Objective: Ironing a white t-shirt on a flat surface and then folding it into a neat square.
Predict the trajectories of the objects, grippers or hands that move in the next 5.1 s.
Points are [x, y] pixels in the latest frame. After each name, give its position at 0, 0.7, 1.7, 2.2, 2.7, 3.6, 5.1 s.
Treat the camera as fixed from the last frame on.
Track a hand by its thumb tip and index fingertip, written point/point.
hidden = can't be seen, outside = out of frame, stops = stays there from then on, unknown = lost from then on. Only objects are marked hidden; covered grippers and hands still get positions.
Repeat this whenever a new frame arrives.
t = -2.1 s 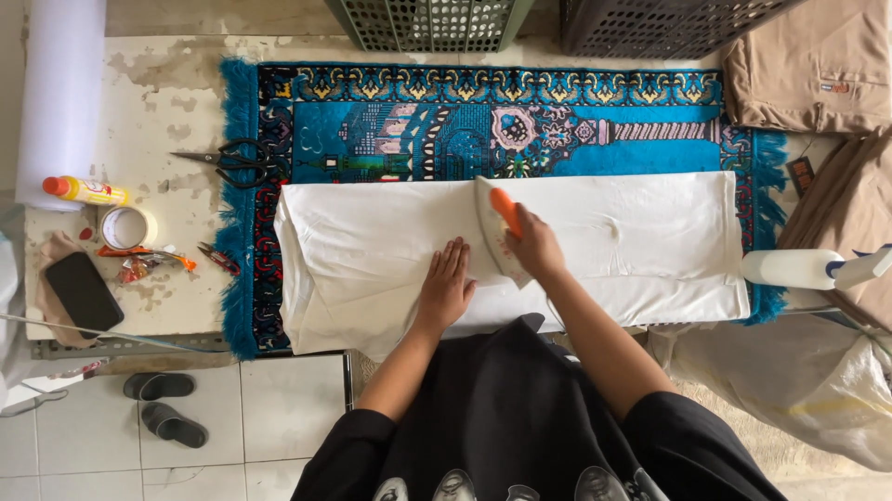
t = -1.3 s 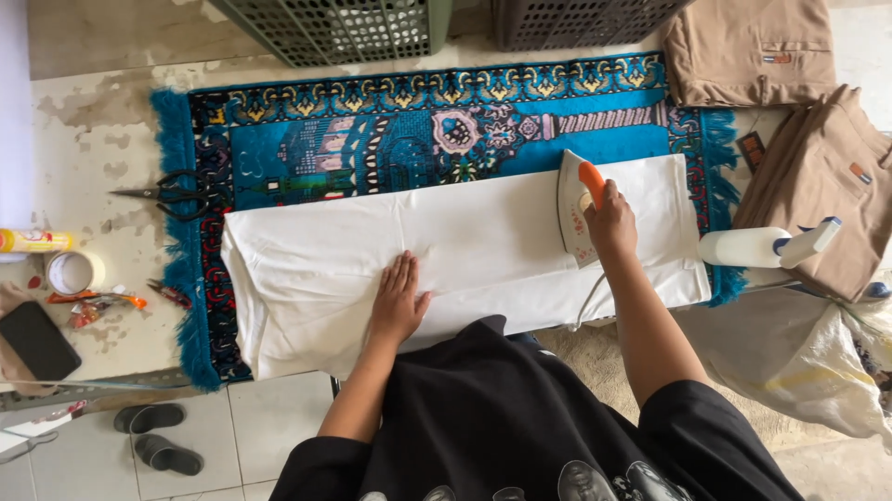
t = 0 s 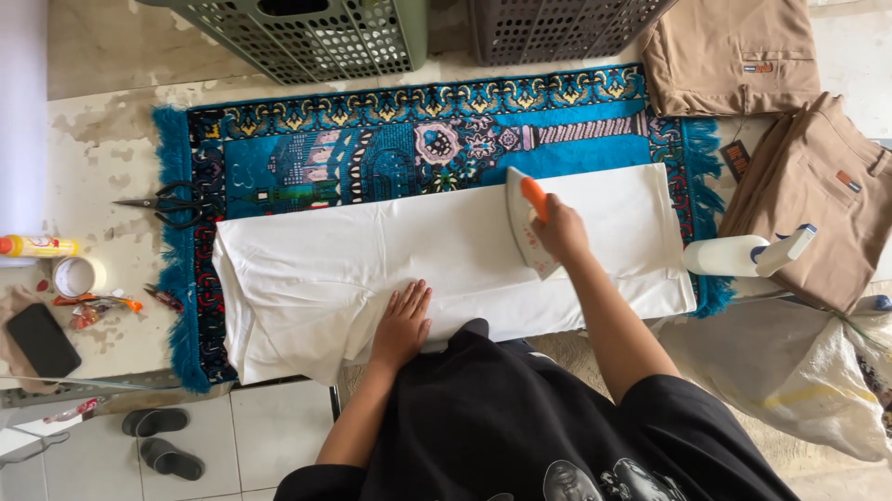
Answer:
white iron with orange handle: [532, 220] [533, 212] [516, 249] [639, 243] [577, 238] [538, 226] [478, 212]
left hand: [430, 319]/[432, 288] [424, 328]/[422, 296] [411, 302]/[414, 300] [406, 302]/[409, 300] [387, 302]/[388, 306] [370, 309]/[372, 314] [390, 320]/[362, 288]
right hand: [534, 221]/[545, 200] [543, 217]/[558, 190] [517, 260]/[527, 241] [647, 249]/[670, 238] [576, 242]/[588, 218] [552, 228]/[541, 204] [492, 210]/[477, 196]

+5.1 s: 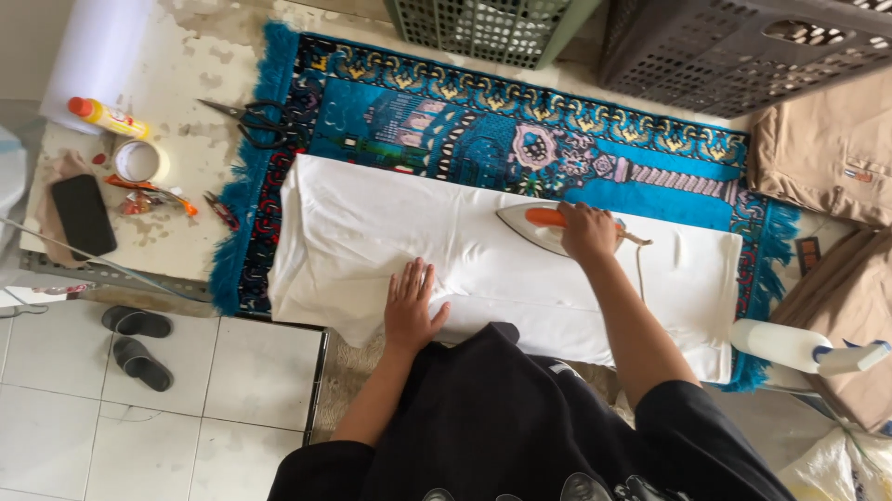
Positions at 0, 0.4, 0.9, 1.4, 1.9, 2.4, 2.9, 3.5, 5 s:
white iron with orange handle: [555, 227] [470, 200] [499, 208] [375, 180] [395, 198] [368, 203] [358, 178] [357, 181] [514, 230]
left hand: [448, 304]/[432, 266] [389, 274]/[370, 243] [334, 228]/[314, 200] [314, 247]/[298, 217] [310, 249]/[289, 217] [313, 254]/[289, 218] [313, 254]/[290, 226] [315, 257]/[294, 243] [306, 250]/[288, 221]
right hand: [569, 229]/[559, 211] [487, 199]/[475, 186] [515, 206]/[506, 192] [393, 178]/[384, 168] [412, 202]/[405, 188] [386, 195]/[371, 186] [376, 177]/[370, 168] [376, 180]/[370, 171] [534, 235]/[524, 222]

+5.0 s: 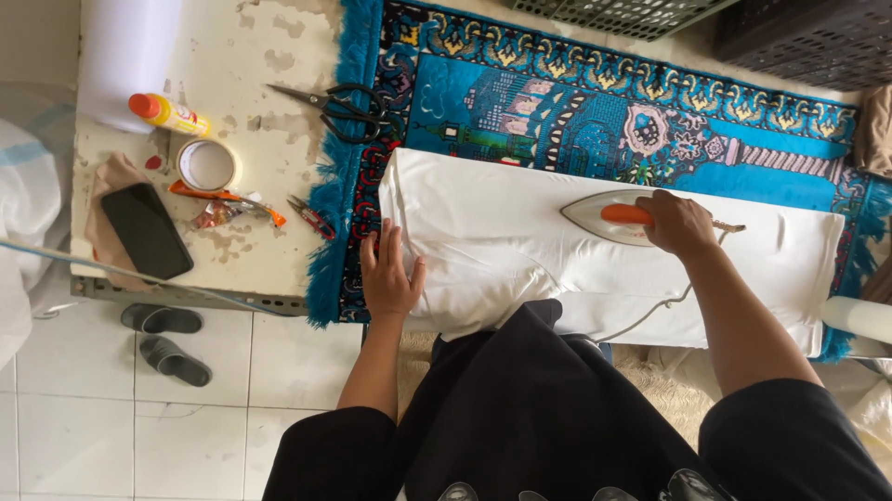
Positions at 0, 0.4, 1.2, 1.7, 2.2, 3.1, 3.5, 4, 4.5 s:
white iron with orange handle: [623, 218] [470, 203] [582, 265] [655, 277] [586, 251] [800, 266] [702, 336] [643, 344] [685, 389]
white t-shirt: [599, 257] [599, 257] [599, 257] [599, 257] [599, 257] [599, 257] [606, 254] [629, 270] [624, 270]
left hand: [420, 258]/[398, 227] [420, 260]/[388, 232] [421, 257]/[395, 230] [418, 258]/[424, 233] [513, 281]/[493, 249] [500, 308]/[446, 310] [449, 317]/[442, 327] [484, 327]/[464, 313] [499, 238]/[478, 200]
right hand: [648, 224]/[635, 211] [486, 193]/[483, 197] [595, 279]/[592, 264] [667, 287]/[677, 283] [601, 261]/[606, 232] [811, 270]/[827, 268] [709, 341]/[714, 331] [645, 360]/[650, 365] [685, 405]/[687, 412]

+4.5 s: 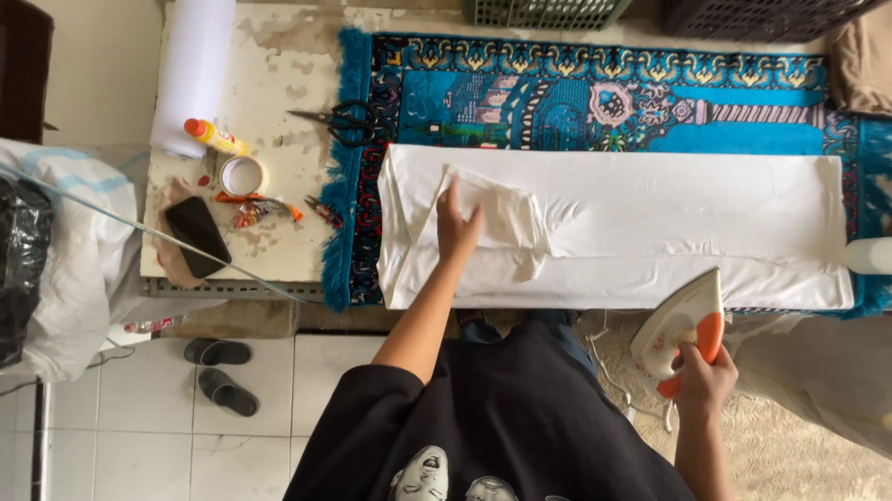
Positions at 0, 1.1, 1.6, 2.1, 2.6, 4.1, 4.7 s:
white iron with orange handle: [680, 331] [533, 247] [512, 221] [439, 246] [355, 285] [264, 237] [264, 237]
left hand: [478, 207]/[456, 175] [446, 261]/[428, 232] [430, 264]/[415, 238] [406, 273]/[392, 250] [354, 297]/[354, 297] [450, 299]/[410, 297] [733, 261]/[733, 233]
right hand: [683, 348]/[685, 354] [524, 230]/[537, 230] [508, 200]/[528, 206] [417, 232]/[435, 238] [363, 332]/[346, 304] [732, 310]/[741, 312] [802, 261]/[831, 275]

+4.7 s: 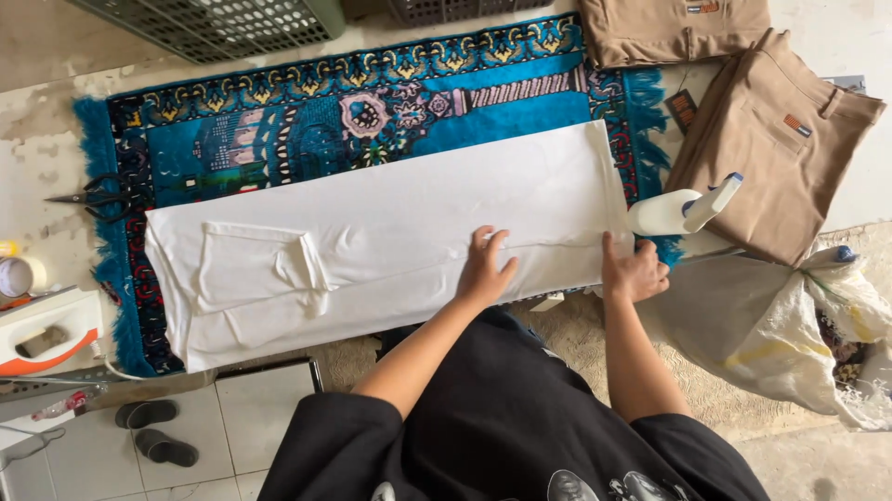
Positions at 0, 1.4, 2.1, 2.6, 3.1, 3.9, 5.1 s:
white t-shirt: [397, 239] [305, 270] [273, 271] [293, 274] [298, 269] [287, 260] [297, 265]
left hand: [514, 261]/[507, 233] [356, 265]/[362, 276] [266, 297]/[262, 275] [277, 218]/[259, 201] [277, 210]/[260, 195] [278, 277]/[257, 255] [282, 330]/[289, 359]
right hand: [608, 237]/[639, 246] [337, 316]/[335, 306] [411, 269]/[419, 249] [410, 183]/[403, 164] [430, 171]/[433, 171] [393, 221]/[393, 187] [415, 224]/[428, 221]

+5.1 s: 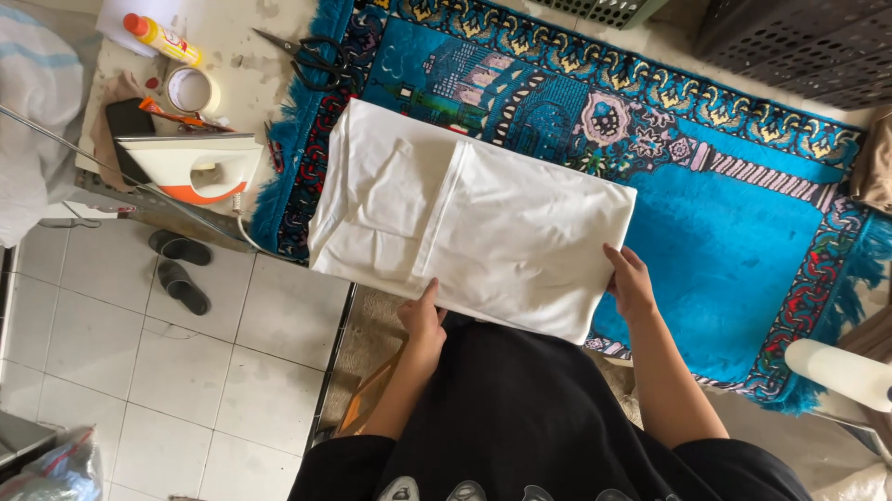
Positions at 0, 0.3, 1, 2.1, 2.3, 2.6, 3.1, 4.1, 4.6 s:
white t-shirt: [471, 220] [473, 214] [545, 219] [540, 233] [538, 232] [538, 235] [543, 227] [543, 227] [535, 231]
left hand: [436, 275]/[413, 299] [440, 266]/[430, 258] [431, 276]/[418, 263] [522, 210]/[510, 207] [540, 159]/[513, 162] [522, 164]/[516, 168] [588, 191]/[594, 160] [539, 248]/[536, 215] [564, 179]/[563, 148]
right hand: [606, 243]/[609, 242] [604, 238]/[626, 208] [682, 270]/[721, 229] [689, 239]/[694, 226] [693, 185]/[701, 170] [686, 173]/[691, 175] [625, 197]/[633, 166] [657, 266]/[696, 242] [700, 190]/[694, 174]

